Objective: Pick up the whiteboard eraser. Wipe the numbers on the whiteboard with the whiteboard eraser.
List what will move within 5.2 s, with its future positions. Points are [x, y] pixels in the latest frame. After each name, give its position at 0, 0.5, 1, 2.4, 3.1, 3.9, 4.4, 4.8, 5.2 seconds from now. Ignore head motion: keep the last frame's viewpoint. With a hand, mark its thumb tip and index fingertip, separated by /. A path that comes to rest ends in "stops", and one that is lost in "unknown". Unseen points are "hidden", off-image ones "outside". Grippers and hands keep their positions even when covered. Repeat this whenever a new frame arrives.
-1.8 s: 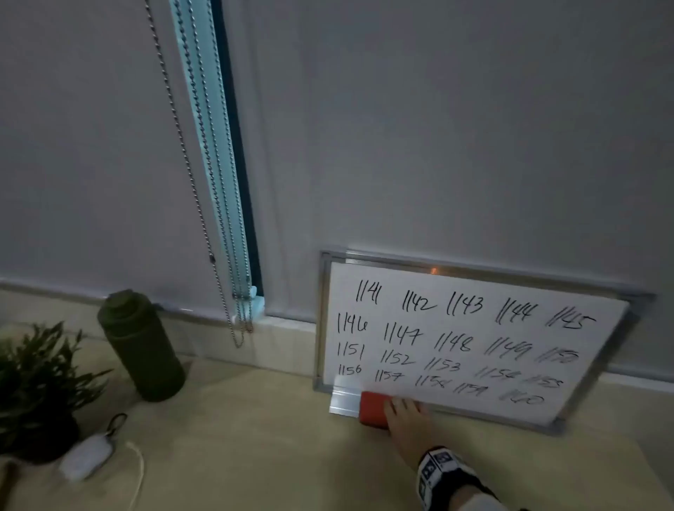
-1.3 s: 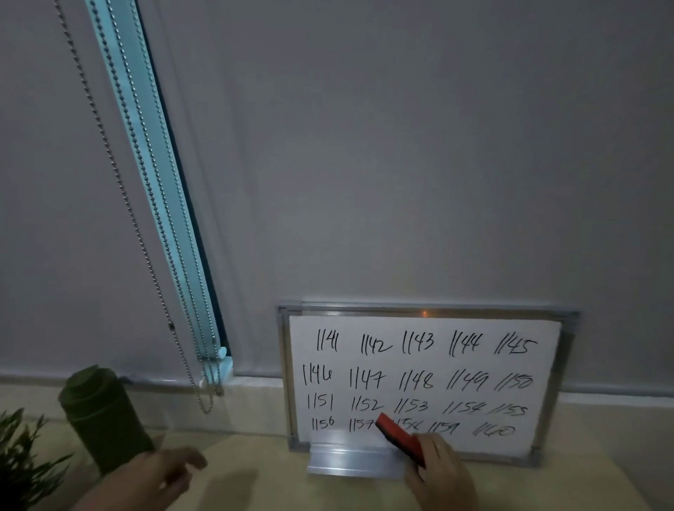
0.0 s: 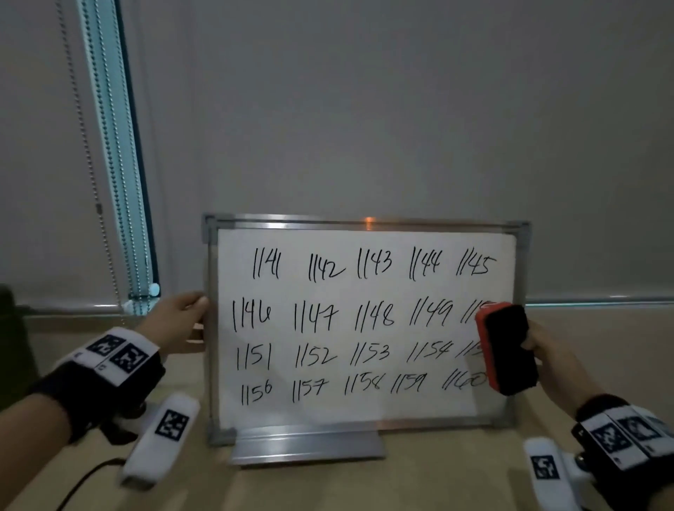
red whiteboard eraser: [507, 348] [582, 390] [521, 309] [494, 330] [513, 295] [564, 320] [531, 346] [539, 294] [537, 281]
small metal-framed whiteboard: [364, 327] [387, 370] [375, 379] [378, 381] [380, 383] [374, 381] [376, 381] [376, 378] [375, 372]
left hand: [207, 299]/[218, 301] [214, 199]/[220, 208] [318, 219]/[313, 237] [311, 220]/[315, 242] [316, 219]/[320, 239] [308, 220]/[309, 247] stops
right hand: [517, 344]/[498, 329] [592, 386]/[569, 376] [497, 317]/[515, 276] [467, 344]/[494, 286] [478, 303]/[529, 249] [531, 314]/[592, 270] [494, 349]/[546, 295] [514, 313]/[532, 251] [521, 307]/[519, 247]

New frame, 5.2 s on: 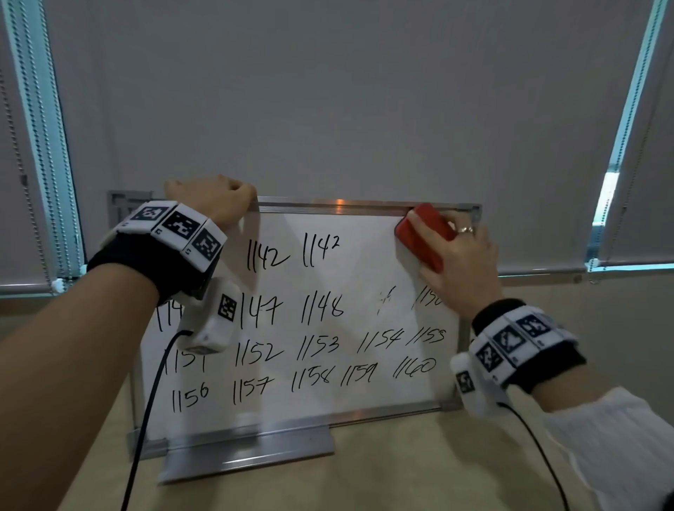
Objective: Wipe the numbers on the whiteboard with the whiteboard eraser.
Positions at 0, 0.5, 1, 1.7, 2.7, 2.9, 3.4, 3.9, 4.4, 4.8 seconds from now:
red whiteboard eraser: [427, 238] [425, 271] [406, 320] [431, 299] [376, 314] [385, 298] [406, 283] [415, 283] [419, 301] [416, 306]
right hand: [417, 260]/[413, 212] [412, 294]/[415, 247] [400, 348]/[389, 297] [420, 280]/[455, 267] [384, 335]/[376, 283] [401, 312]/[379, 272] [409, 307]/[401, 257] [421, 310]/[423, 261] [425, 335]/[430, 290] [423, 333]/[428, 296]

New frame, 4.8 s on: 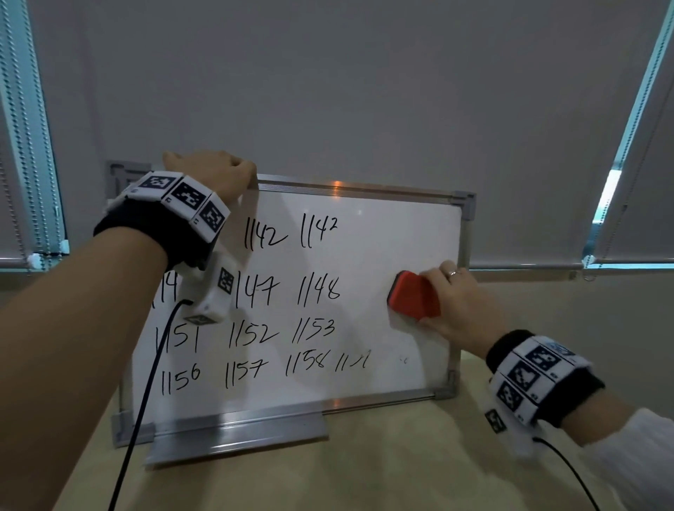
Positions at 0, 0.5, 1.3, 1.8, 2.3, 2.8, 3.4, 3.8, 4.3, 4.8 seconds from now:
red whiteboard eraser: [415, 296] [407, 282] [367, 288] [372, 319] [362, 245] [345, 245] [318, 300] [314, 262] [315, 312] [308, 339]
right hand: [420, 324]/[428, 286] [408, 308]/[421, 269] [365, 307]/[362, 263] [385, 338]/[366, 294] [357, 269]/[366, 216] [342, 270]/[346, 215] [326, 322]/[315, 265] [321, 291]/[314, 230] [320, 329]/[307, 279] [313, 359]/[302, 306]

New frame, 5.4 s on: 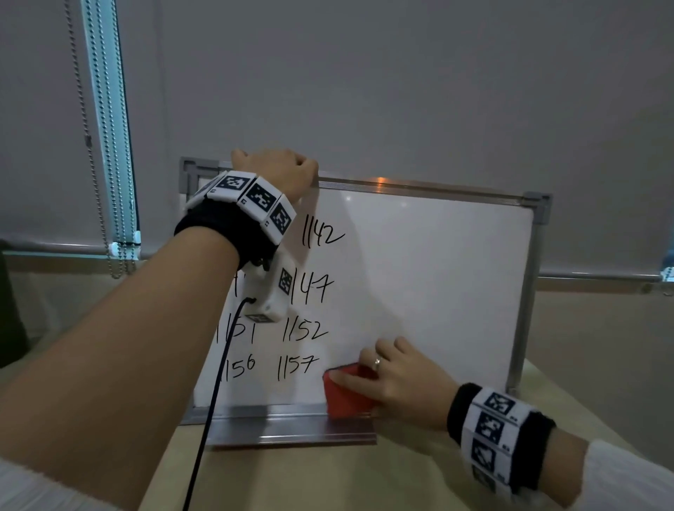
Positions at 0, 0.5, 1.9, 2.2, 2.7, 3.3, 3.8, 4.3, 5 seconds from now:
red whiteboard eraser: [353, 390] [361, 373] [323, 319] [320, 233] [329, 214] [320, 278] [322, 291] [303, 295] [282, 326]
left hand: [305, 159]/[309, 188] [305, 156]/[310, 186] [281, 145]/[271, 167] [225, 150]/[226, 175] [219, 145]/[220, 173] [216, 145]/[219, 169] [215, 146]/[220, 172] [219, 150]/[224, 174] [221, 150]/[227, 176]
right hand: [364, 410]/[334, 370] [375, 383]/[343, 348] [331, 342]/[308, 294] [319, 256]/[312, 204] [323, 235]/[323, 180] [327, 295]/[311, 251] [321, 312]/[316, 264] [303, 315]/[293, 270] [300, 337]/[263, 304]

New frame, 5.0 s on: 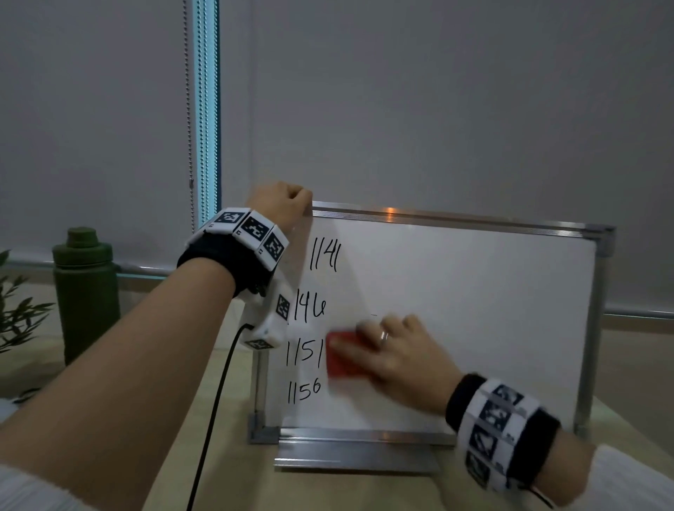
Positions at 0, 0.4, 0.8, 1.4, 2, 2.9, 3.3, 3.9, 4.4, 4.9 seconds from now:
red whiteboard eraser: [354, 355] [352, 290] [342, 292] [328, 244] [305, 293] [297, 273] [311, 264] [314, 305] [309, 330] [314, 315]
right hand: [370, 367]/[336, 332] [362, 316]/[341, 268] [359, 306]/[324, 280] [339, 275]/[321, 232] [318, 315]/[290, 281] [307, 298]/[288, 262] [317, 284]/[304, 247] [311, 331]/[298, 291] [311, 356]/[295, 319] [308, 339]/[296, 303]

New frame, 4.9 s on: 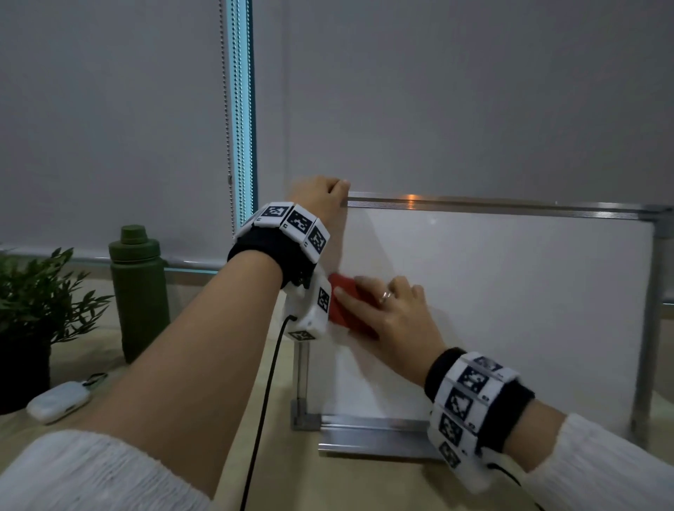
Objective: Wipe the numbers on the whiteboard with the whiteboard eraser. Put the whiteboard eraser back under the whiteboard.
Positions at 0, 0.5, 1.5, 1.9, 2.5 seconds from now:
red whiteboard eraser: [354, 306] [419, 237] [404, 440] [412, 426] [412, 426]
small metal-framed whiteboard: [474, 316] [471, 316] [475, 319] [477, 324] [445, 304]
left hand: [344, 181]/[338, 208] [343, 179]/[339, 204] [343, 175]/[336, 205] [302, 231]/[316, 257] [297, 299]/[309, 291]
right hand: [350, 329]/[337, 293] [410, 260]/[408, 220] [424, 453]/[395, 427] [633, 314]/outside [591, 352]/[594, 339]

